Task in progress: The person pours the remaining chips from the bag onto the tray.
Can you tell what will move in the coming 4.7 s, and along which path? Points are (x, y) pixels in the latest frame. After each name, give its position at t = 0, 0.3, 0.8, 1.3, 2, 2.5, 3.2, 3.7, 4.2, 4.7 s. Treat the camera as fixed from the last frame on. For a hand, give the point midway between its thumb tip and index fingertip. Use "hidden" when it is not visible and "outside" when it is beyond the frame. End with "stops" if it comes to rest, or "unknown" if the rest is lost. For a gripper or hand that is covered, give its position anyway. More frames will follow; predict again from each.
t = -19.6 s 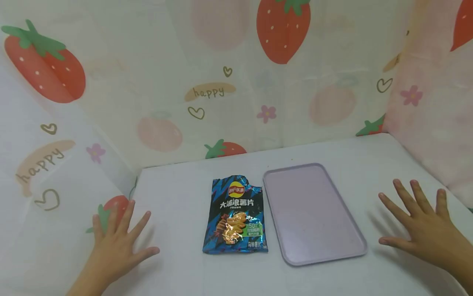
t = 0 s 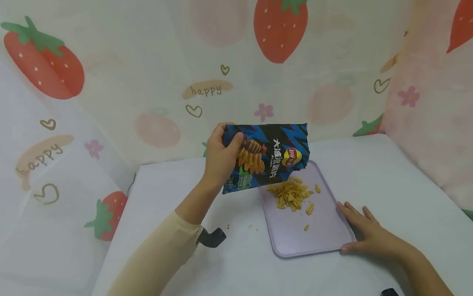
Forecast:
blue Lay's chip bag: (266, 155) (260, 148) (247, 147) (226, 160) (216, 180) (212, 193) (211, 191) (215, 194) (223, 196) (224, 199)
left hand: (238, 132) (225, 131) (207, 134) (188, 147) (178, 173) (175, 187) (179, 191) (187, 197) (194, 197) (196, 211)

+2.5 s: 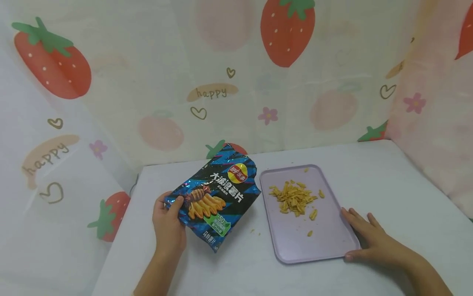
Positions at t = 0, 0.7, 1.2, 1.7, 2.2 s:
blue Lay's chip bag: (216, 196) (214, 193) (219, 197) (226, 198) (227, 201)
left hand: (178, 188) (183, 193) (190, 199) (197, 199) (199, 213)

